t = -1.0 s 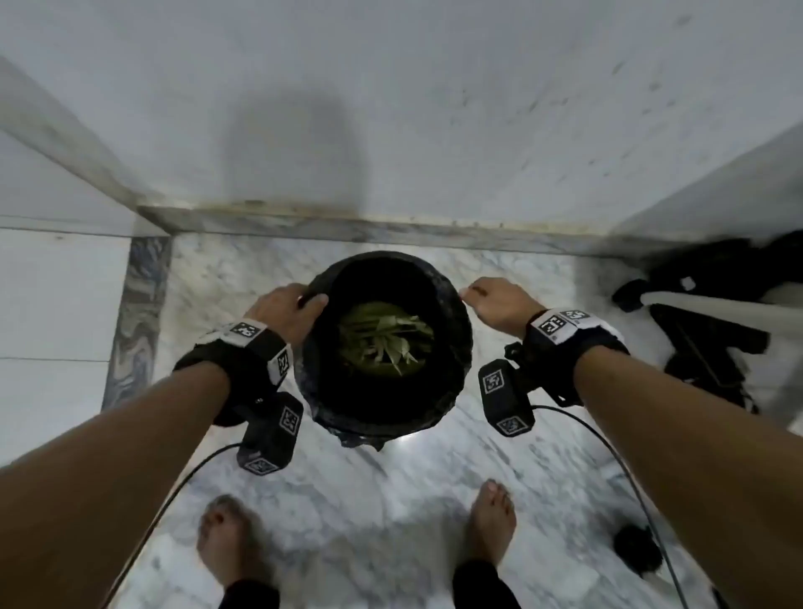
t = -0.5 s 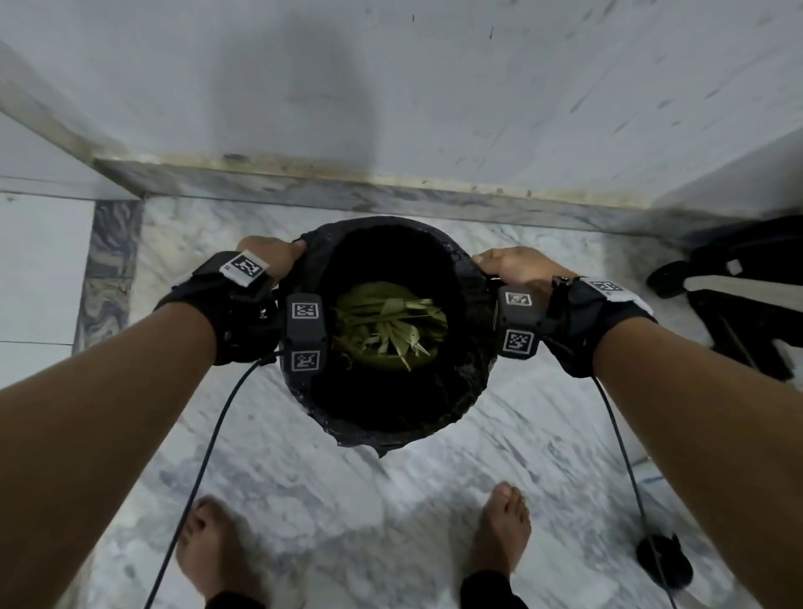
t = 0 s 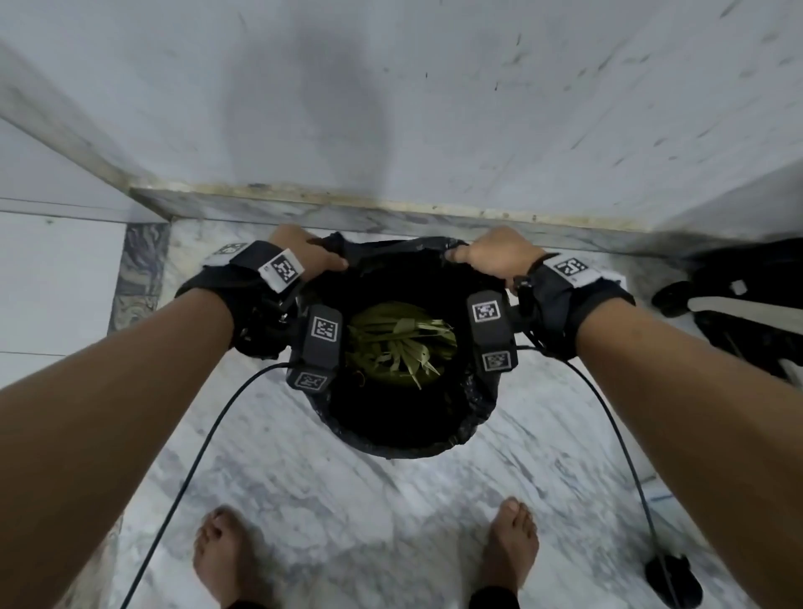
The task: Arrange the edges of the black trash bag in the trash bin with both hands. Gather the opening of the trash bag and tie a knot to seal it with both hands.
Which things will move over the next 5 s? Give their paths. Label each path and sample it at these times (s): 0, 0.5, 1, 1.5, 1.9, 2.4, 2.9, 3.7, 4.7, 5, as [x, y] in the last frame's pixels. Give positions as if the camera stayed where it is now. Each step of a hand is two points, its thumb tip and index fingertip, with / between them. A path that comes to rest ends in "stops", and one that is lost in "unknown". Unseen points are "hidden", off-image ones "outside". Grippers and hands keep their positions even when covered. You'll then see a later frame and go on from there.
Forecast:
black trash bag: [399, 344] [399, 354] [399, 353] [399, 360] [404, 340] [415, 335] [412, 359] [409, 384] [405, 350] [408, 360]
left hand: [355, 257]/[332, 258] [294, 284]/[250, 261] [332, 425]/[320, 439] [380, 453]/[368, 456] [305, 350]/[272, 366] [280, 330]/[276, 344] [297, 349]/[333, 315] [397, 378]/[389, 358] [280, 323]/[310, 321] [286, 345]/[287, 364]
right hand: [448, 251]/[467, 265] [492, 297]/[509, 280] [471, 424]/[487, 433] [452, 455]/[449, 460] [510, 366]/[510, 380] [571, 286]/[594, 299] [510, 346]/[489, 306] [403, 347]/[426, 314] [506, 336]/[480, 338] [512, 350]/[500, 359]

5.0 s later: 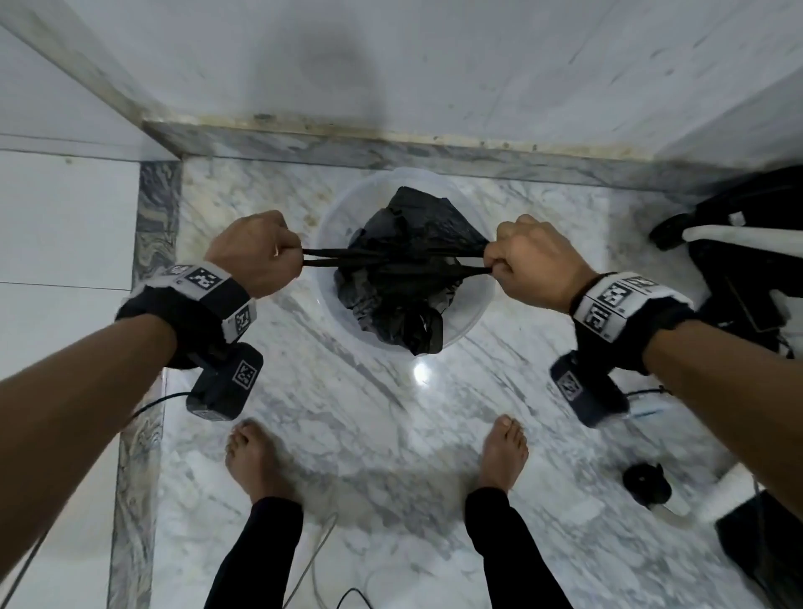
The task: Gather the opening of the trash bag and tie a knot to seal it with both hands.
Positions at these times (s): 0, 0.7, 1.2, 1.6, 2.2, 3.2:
black trash bag: [408, 267] [396, 283] [403, 281] [400, 280] [392, 286] [404, 277]
left hand: [299, 251]/[300, 271] [289, 220]/[324, 216] [290, 250]/[324, 241] [343, 235]/[353, 208] [393, 227]/[403, 211] [326, 260]/[326, 254]
right hand: [502, 259]/[492, 271] [459, 224]/[488, 258] [521, 247]/[512, 269] [455, 245]/[457, 220] [388, 271]/[377, 224] [492, 263]/[483, 259]

